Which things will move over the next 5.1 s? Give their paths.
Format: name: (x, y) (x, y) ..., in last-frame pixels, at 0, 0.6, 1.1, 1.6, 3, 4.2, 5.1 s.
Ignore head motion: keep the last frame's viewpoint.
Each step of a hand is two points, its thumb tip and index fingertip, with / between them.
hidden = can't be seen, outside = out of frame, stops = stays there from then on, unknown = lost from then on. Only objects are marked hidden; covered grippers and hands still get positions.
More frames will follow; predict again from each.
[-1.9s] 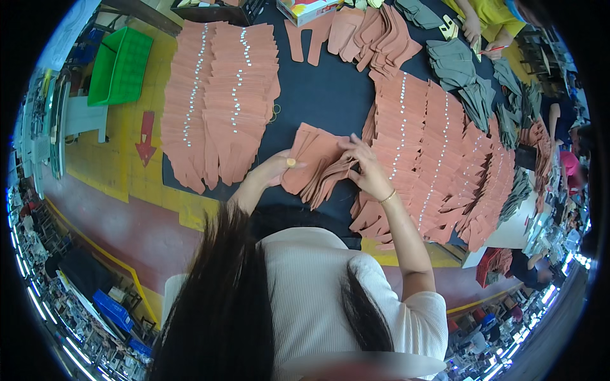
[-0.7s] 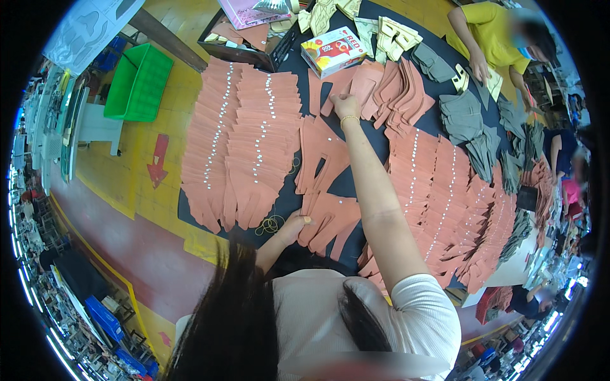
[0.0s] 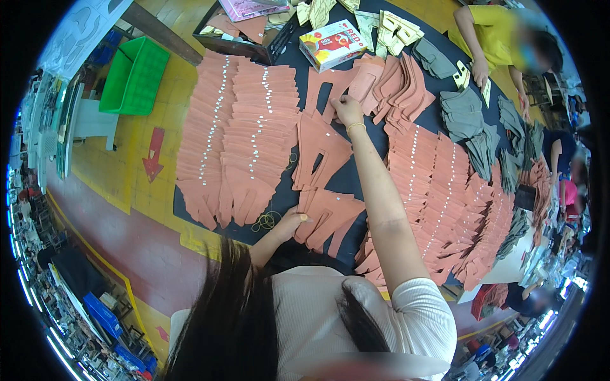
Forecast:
stack of salmon fabric pieces: (329, 214) (328, 213) (317, 210) (309, 201) (307, 200) (311, 197) (319, 207)
salmon U-shaped fabric piece: (329, 84) (331, 83) (372, 71) (450, 251) (436, 260) (440, 263) (478, 256)
thick stack of salmon fabric pieces: hidden hidden hidden (453, 282) (431, 262) (436, 265) (475, 260)
left hand: (309, 219)/(316, 206) (309, 219)/(315, 207) (299, 213)/(304, 204) (292, 202)/(299, 193) (293, 194)/(299, 190) (289, 193)/(295, 194) (302, 202)/(308, 201)
right hand: (332, 99)/(335, 103) (335, 90)/(334, 97) (360, 86)/(366, 81) (433, 242)/(433, 245) (436, 280)/(429, 274) (438, 271)/(439, 270) (477, 269)/(481, 267)

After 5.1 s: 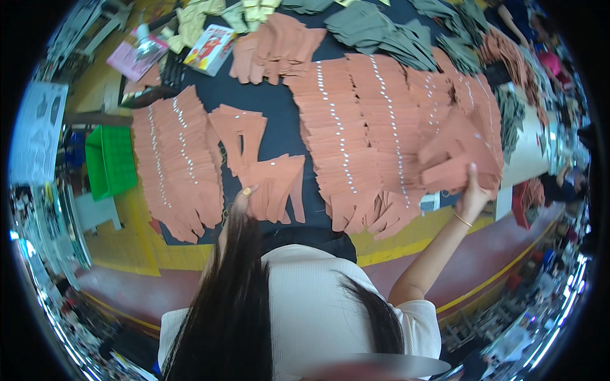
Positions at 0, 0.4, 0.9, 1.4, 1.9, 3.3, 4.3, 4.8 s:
salmon U-shaped fabric piece: (459, 148) (299, 86) (236, 88) (231, 79) (230, 75) (230, 75) hidden hidden
thick stack of salmon fabric pieces: (459, 154) (296, 92) (232, 94) (228, 87) stops
salmon U-shaped fabric piece: hidden hidden hidden hidden hidden (271, 191) (225, 211) (218, 212)
left hand: (256, 185)/(265, 183) (262, 186)/(269, 181) (267, 186)/(274, 182) (268, 188)/(274, 183) (265, 187)/(271, 182) (263, 188)/(255, 180) (219, 217)/(211, 207) (269, 194)/(259, 187)
right hand: (469, 164)/(475, 160) (317, 88)/(322, 82) (242, 76)/(243, 64) (233, 63)/(235, 48) (289, 132)/(287, 128) (289, 180)/(286, 170) (251, 122)/(252, 113) (245, 119)/(245, 113)

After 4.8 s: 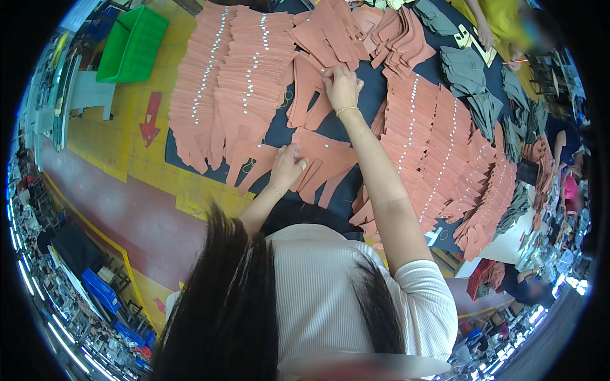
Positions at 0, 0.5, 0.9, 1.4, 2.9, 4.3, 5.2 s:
salmon U-shaped fabric piece: (316, 86) (328, 174) (320, 160) (321, 160) (478, 245) (469, 236) (473, 240)
left hand: (305, 160)/(298, 148) (292, 143)/(297, 147) (298, 138)/(297, 148) (302, 154)/(298, 150) (330, 154)/(329, 149) (298, 171)/(301, 161) (302, 159)/(298, 148)
right hand: (325, 78)/(329, 73) (343, 168)/(344, 162) (327, 150)/(332, 144) (328, 150)/(333, 146) (470, 238)/(468, 239) (469, 239)/(470, 242) (323, 77)/(325, 70)

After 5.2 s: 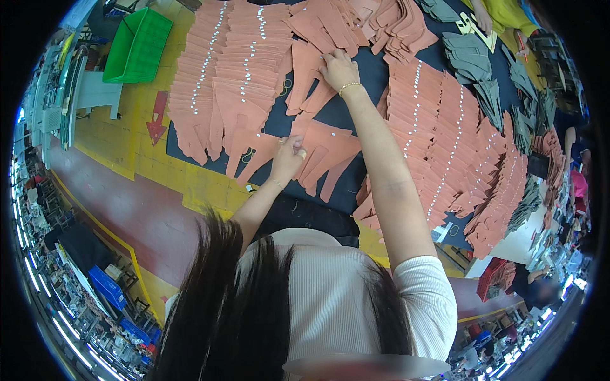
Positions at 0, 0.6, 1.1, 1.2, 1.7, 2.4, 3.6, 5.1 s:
salmon U-shaped fabric piece: (315, 69) (319, 65) (337, 62) (353, 60) (388, 90) (379, 86) stops
salmon U-shaped fabric piece: hidden hidden hidden hidden (319, 70) (317, 69) (313, 161) (309, 159)
left hand: (304, 149)/(300, 138) (304, 159)/(302, 146) (296, 157)/(291, 145) (297, 154)/(291, 143) (300, 151)/(294, 144) (301, 151)/(295, 142) (297, 138)/(297, 148) (295, 138)/(290, 138)
right hand: (323, 66)/(325, 59) (324, 65)/(328, 55) (348, 52)/(349, 47) (367, 55)/(368, 51) (397, 82)/(397, 79) (333, 72)/(341, 64) (330, 150)/(330, 145) (325, 152)/(331, 148)

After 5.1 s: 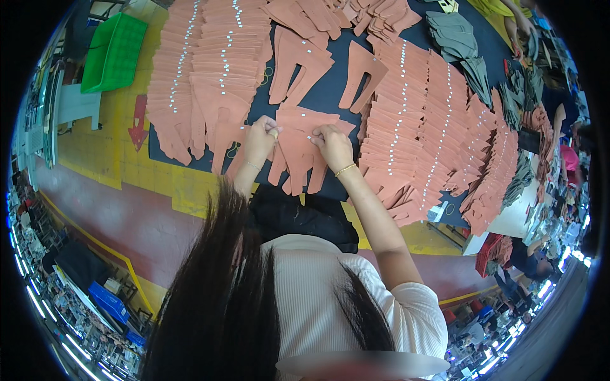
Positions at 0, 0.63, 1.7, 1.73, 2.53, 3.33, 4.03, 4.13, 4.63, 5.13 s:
salmon U-shaped fabric piece: (297, 148) (346, 169) (481, 211) (480, 210) (475, 210) (485, 213) hidden hidden hidden hidden
left hand: (280, 127)/(275, 128) (262, 111)/(255, 103) (298, 113)/(291, 110) (298, 114)/(291, 110) (268, 136)/(259, 123) (280, 142)/(272, 129) (285, 137)/(280, 127) (283, 139)/(280, 128) (286, 147)/(280, 135) (287, 145)/(281, 135)
right hand: (313, 139)/(319, 135) (347, 183)/(349, 177) (475, 214)/(475, 215) (474, 214)/(474, 215) (480, 213)/(481, 215) (315, 58)/(319, 53) (315, 63)/(317, 54) (315, 64)/(316, 55) (310, 70)/(309, 60) (319, 58)/(326, 48)

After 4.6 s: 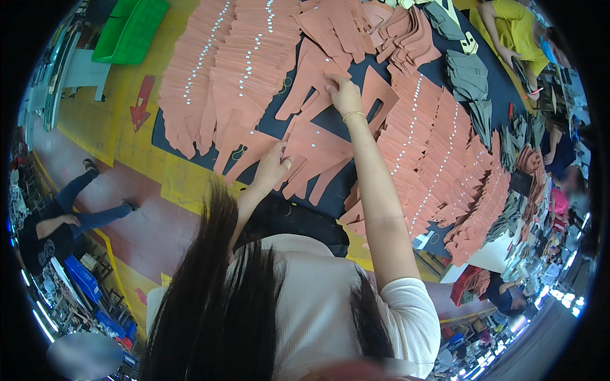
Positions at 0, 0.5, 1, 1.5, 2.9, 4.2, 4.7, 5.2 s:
salmon U-shaped fabric piece: (317, 74) (320, 76) (320, 77) (320, 75) (308, 158) (363, 205) (462, 236) (456, 239)
left hand: (290, 158)/(286, 145) (291, 156)/(287, 145) (292, 156)/(287, 146) (293, 154)/(288, 144) (291, 143)/(287, 148) (280, 129)/(287, 138) (317, 126)/(317, 134) (326, 138)/(318, 137)
right hand: (326, 87)/(327, 76) (337, 77)/(346, 68) (345, 76)/(347, 73) (339, 71)/(345, 68) (329, 152)/(332, 149) (377, 216)/(379, 211) (460, 244)/(461, 244) (457, 246)/(456, 246)

